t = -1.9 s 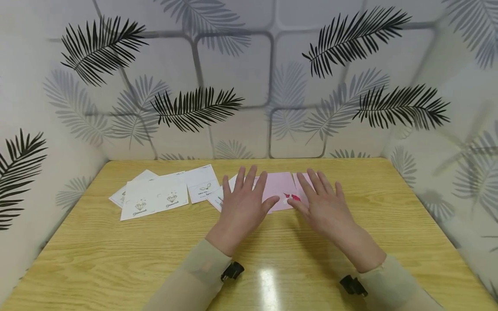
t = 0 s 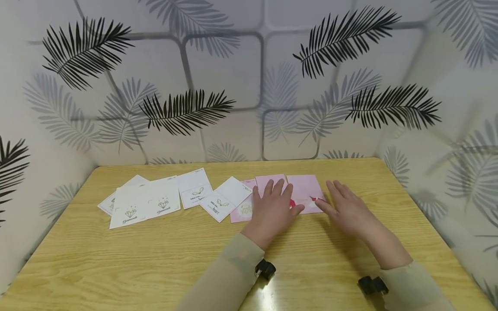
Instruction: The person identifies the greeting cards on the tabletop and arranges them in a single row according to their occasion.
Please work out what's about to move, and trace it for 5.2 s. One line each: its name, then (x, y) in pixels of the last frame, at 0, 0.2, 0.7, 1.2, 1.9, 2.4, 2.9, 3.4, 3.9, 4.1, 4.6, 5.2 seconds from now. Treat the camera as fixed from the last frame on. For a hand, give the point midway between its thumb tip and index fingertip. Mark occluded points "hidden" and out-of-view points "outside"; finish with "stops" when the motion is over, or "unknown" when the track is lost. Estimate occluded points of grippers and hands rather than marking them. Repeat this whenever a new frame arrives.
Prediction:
pink unicorn greeting card: (306, 194) (306, 194) (306, 194) (306, 194) (303, 195) (303, 196) (304, 195) (306, 194) (316, 191) (324, 187) (343, 185) (351, 183)
left hand: (295, 192) (296, 194) (296, 198) (295, 200) stops

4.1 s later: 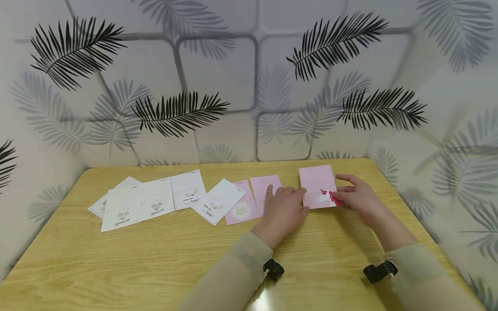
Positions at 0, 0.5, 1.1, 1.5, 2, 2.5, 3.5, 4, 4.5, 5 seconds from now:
pink unicorn greeting card: (318, 187) (335, 184) (343, 183) stops
left hand: (304, 196) (320, 199) (329, 197) (334, 195) (337, 198) (337, 199) (328, 195) (299, 192) (270, 193) (257, 194)
right hand: (329, 183) (344, 180) (352, 180) (353, 182) (351, 186) (351, 188) (350, 179) (329, 179) (305, 183) (290, 186)

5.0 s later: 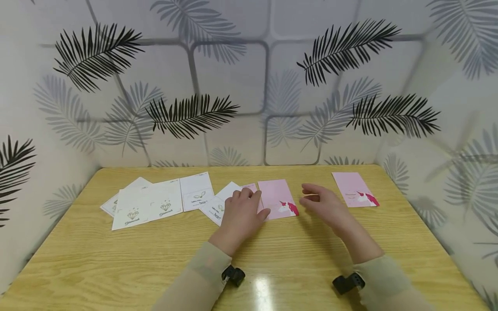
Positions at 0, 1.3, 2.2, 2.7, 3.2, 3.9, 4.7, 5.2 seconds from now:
pink unicorn greeting card: (278, 199) (278, 198) (279, 195) (283, 188) (294, 181) (316, 181) (324, 185) (324, 188)
left hand: (265, 197) (264, 206) (264, 206) (268, 198) (281, 191) (302, 191) (312, 195) (314, 196)
right hand: (298, 190) (291, 195) (291, 196) (295, 190) (306, 184) (327, 185) (333, 194) (331, 197)

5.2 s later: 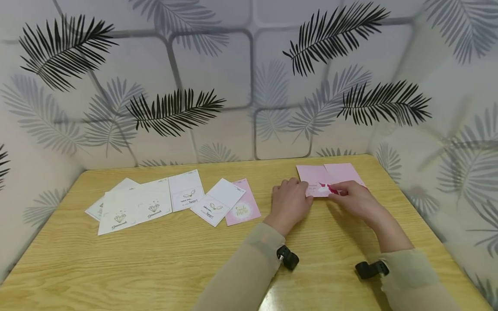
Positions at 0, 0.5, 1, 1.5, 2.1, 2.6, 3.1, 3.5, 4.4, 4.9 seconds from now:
left hand: (306, 190) (307, 193) (307, 193) (307, 193) (308, 190) (297, 183) (262, 183) (239, 188) (229, 200) (229, 202)
right hand: (323, 190) (322, 192) (323, 192) (324, 193) (329, 181) (326, 174) (304, 179) (286, 181) (261, 187) (255, 191)

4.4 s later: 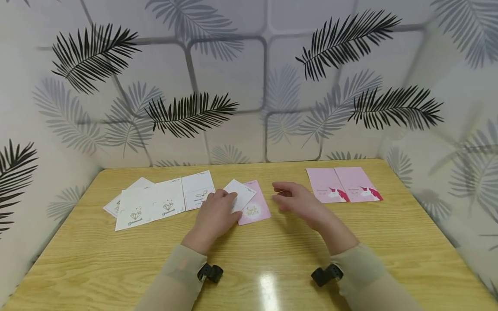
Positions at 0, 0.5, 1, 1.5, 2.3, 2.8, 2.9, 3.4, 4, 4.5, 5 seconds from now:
pink card with white circle: (253, 203) (253, 203) (253, 203) (251, 200) (263, 194) (283, 184) (285, 181) (292, 177) (297, 182) (295, 186) (294, 185)
left hand: (240, 201) (240, 203) (241, 204) (240, 203) (243, 198) (266, 192) (270, 191) (282, 189) (286, 192) stops
right hand: (272, 188) (266, 192) (266, 192) (264, 196) (276, 193) (294, 185) (297, 183) (305, 180) (308, 184) (307, 189) (305, 190)

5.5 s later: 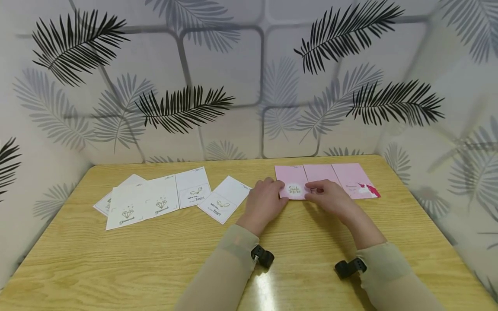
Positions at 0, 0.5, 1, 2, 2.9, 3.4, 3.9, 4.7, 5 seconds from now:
left hand: (283, 190) (284, 189) (283, 190) (281, 188) (227, 185) (210, 191) (212, 194) (215, 198) (218, 200)
right hand: (302, 188) (300, 189) (299, 191) (308, 178) (285, 177) (261, 184) (249, 187) (244, 186) (243, 187)

